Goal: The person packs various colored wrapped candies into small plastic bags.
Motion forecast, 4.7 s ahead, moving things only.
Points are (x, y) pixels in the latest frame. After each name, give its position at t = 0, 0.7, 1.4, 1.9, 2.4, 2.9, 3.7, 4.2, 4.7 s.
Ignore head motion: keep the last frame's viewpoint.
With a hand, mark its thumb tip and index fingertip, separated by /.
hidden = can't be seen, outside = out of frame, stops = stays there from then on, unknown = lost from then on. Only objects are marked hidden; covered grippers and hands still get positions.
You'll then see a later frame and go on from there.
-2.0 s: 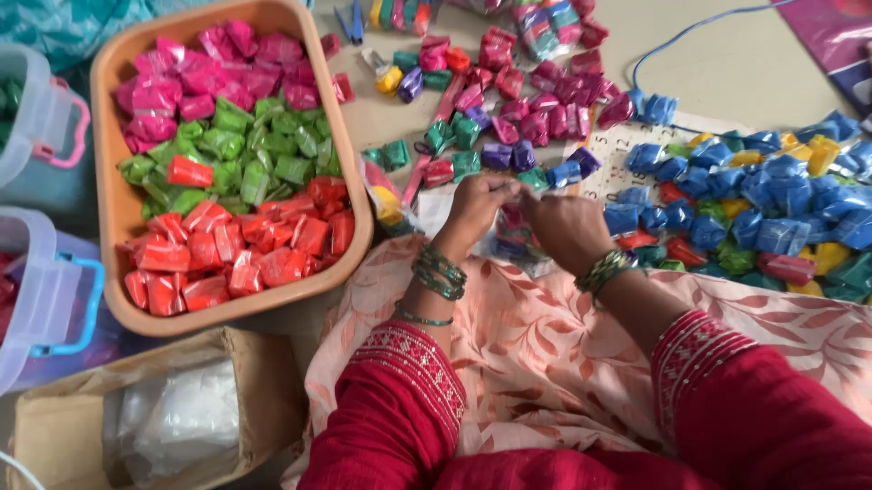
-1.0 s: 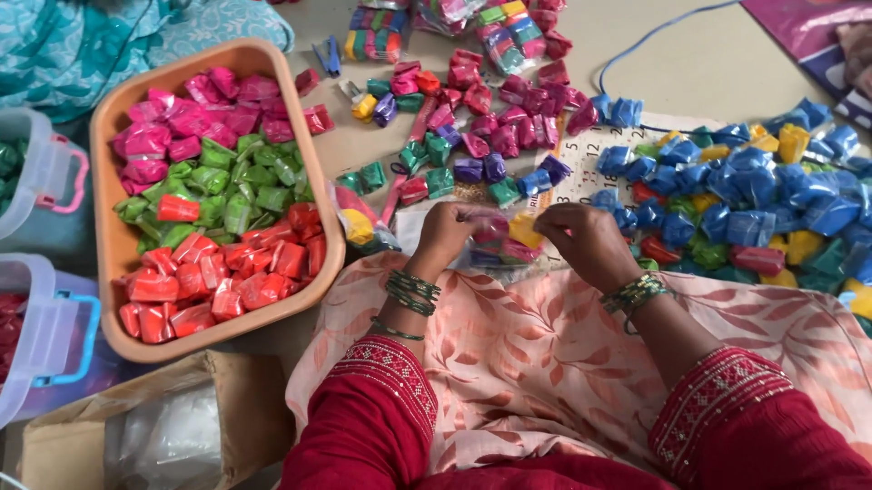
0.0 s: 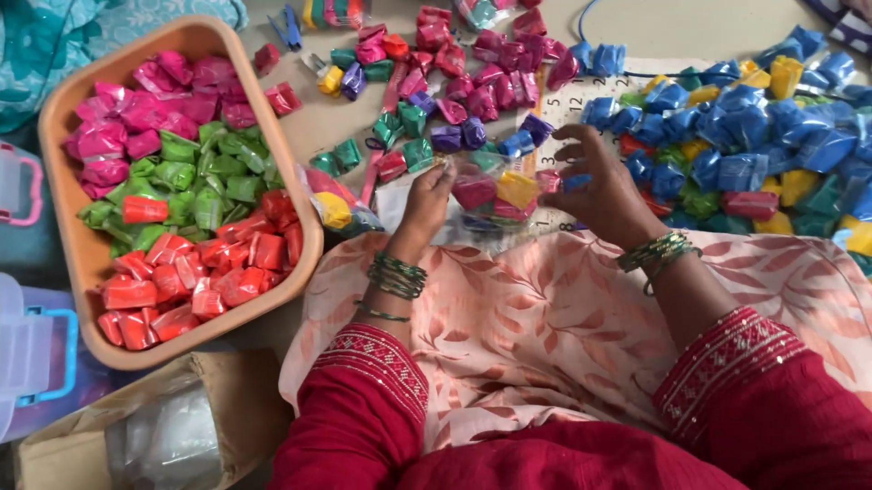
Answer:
left hand: (455, 166)/(474, 169) (455, 189)/(458, 175) (475, 187)/(472, 165) (487, 188)/(484, 172) (491, 186)/(476, 181) (492, 181)/(484, 176) (479, 180)/(468, 170) (453, 181)/(448, 164) (466, 179)/(461, 169)
right hand: (543, 199)/(558, 137) (536, 187)/(522, 184) (530, 182)/(518, 175) (519, 189)/(521, 174) (526, 187)/(529, 177) (513, 215)/(521, 179) (523, 203)/(523, 192) stops

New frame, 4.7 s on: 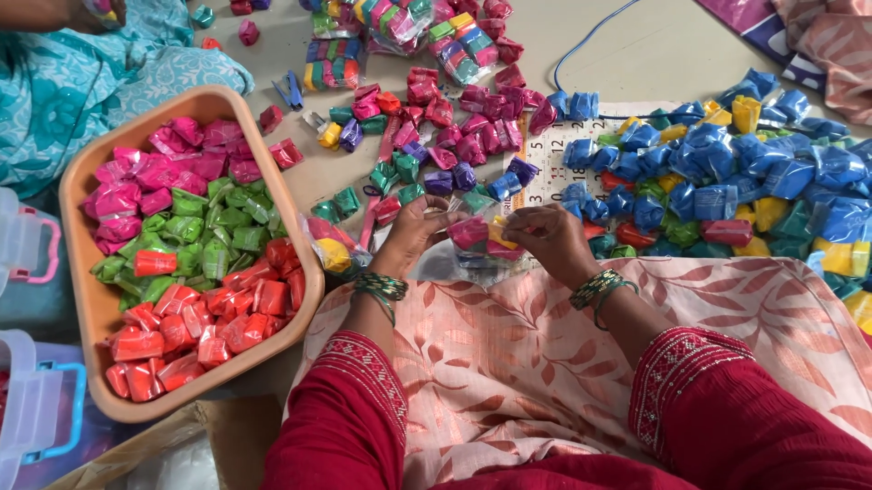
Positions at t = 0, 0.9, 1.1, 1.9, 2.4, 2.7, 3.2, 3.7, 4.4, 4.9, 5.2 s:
left hand: (452, 213)/(448, 204) (463, 236)/(463, 228) (476, 228)/(463, 223) (463, 216)/(461, 223) (478, 225)/(468, 225) (479, 214)/(470, 211) (457, 233)/(465, 230) (466, 217)/(464, 214) (461, 227)/(460, 222) (460, 233)/(455, 239) (461, 228)/(463, 230)
right hand: (509, 235)/(508, 224) (507, 235)/(504, 225) (507, 237)/(504, 226) (509, 240)/(502, 212) (506, 243)/(501, 215) (506, 247)/(501, 227) (509, 252)/(500, 217) (497, 263)/(506, 224) (510, 249)/(511, 223) (514, 254)/(517, 207) (501, 269)/(499, 235)

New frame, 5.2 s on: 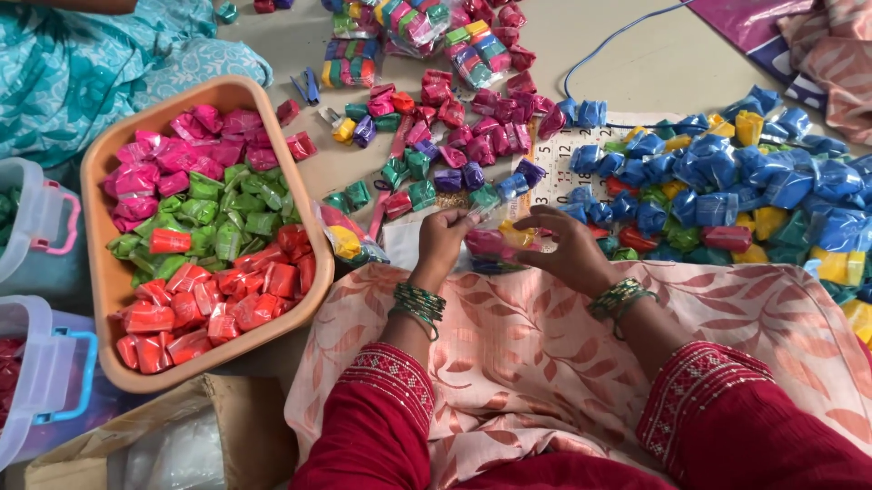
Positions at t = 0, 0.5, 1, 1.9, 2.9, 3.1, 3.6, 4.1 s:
left hand: (476, 217)/(477, 220) (477, 207)/(485, 209) (477, 203)/(487, 209) (480, 200)/(489, 207) (474, 198)/(482, 204) (470, 197)/(479, 204) stops
right hand: (516, 258)/(517, 224) (520, 220)/(496, 201) (531, 217)/(528, 215) (528, 232)/(534, 236) (519, 269)/(522, 224) (513, 250)/(518, 225) (516, 241)/(519, 220) (493, 239)/(488, 222)

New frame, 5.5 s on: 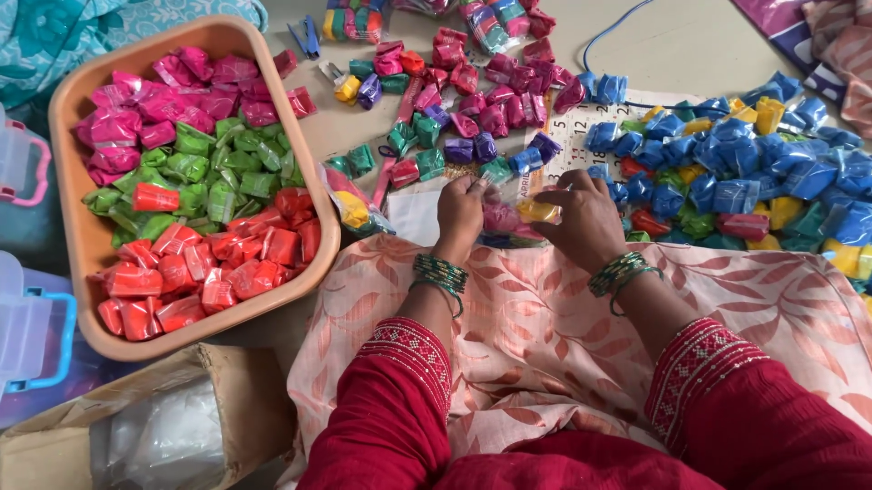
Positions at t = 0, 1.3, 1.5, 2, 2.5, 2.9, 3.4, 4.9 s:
left hand: (484, 179)/(493, 191) (479, 177)/(489, 184) (479, 180)/(489, 185) (481, 189)/(484, 176) (492, 198)/(488, 182) (505, 207)/(495, 186) (505, 203)/(497, 190) (498, 195)/(494, 190)
right hand: (537, 228)/(536, 199) (561, 226)/(563, 211) (574, 203)/(572, 165) (550, 197)/(546, 188) (541, 199)/(541, 190) (534, 208)/(538, 185) (537, 210)/(544, 202) (543, 233)/(527, 184)

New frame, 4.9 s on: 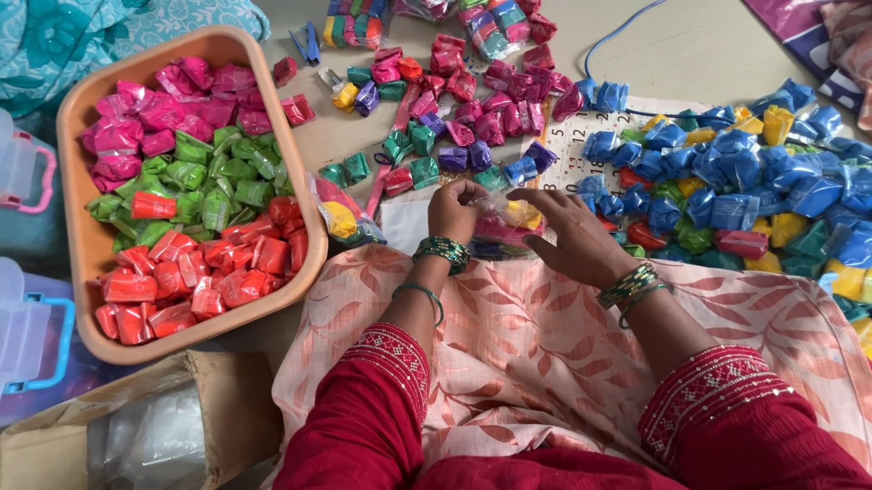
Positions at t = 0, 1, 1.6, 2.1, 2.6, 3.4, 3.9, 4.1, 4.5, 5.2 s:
left hand: (491, 204)/(487, 199) (472, 211)/(483, 203) (490, 236)/(495, 212) (500, 218)/(490, 217) (500, 223)/(493, 214) (494, 226)/(491, 224) (500, 231)/(496, 216) (500, 228)/(496, 216) (501, 231)/(501, 219) (504, 228)/(503, 221)
right hand: (527, 244)/(513, 195) (535, 209)/(526, 211) (526, 209)/(541, 192) (537, 215)/(523, 197) (537, 214)/(531, 213) (540, 230)/(553, 227) (524, 238)/(530, 218) (524, 235)/(526, 225) (515, 227)/(521, 221) (520, 227)/(523, 200)

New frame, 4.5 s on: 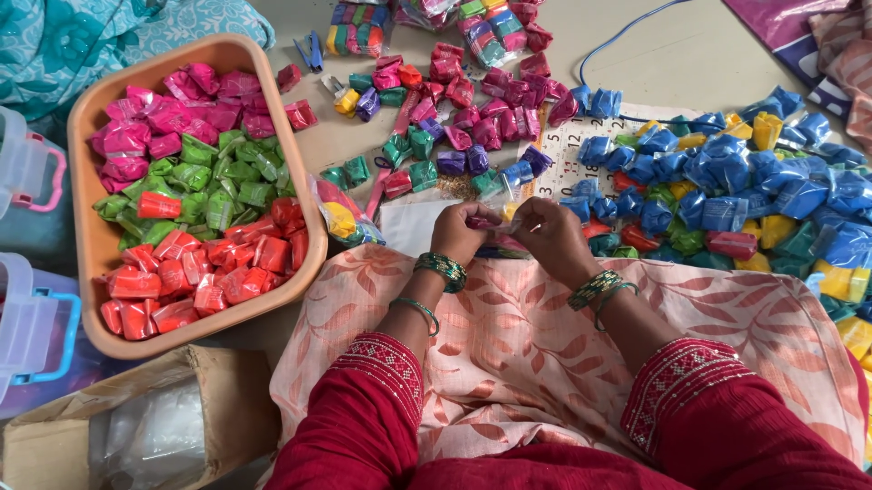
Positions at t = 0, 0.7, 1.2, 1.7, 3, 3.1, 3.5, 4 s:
right hand: (511, 229)/(518, 223) (516, 228)/(518, 201) (499, 235)/(508, 227) (522, 213)/(525, 207) (527, 240)/(528, 223) (526, 240)/(531, 219) (525, 233)/(532, 211) (526, 239)/(542, 205)

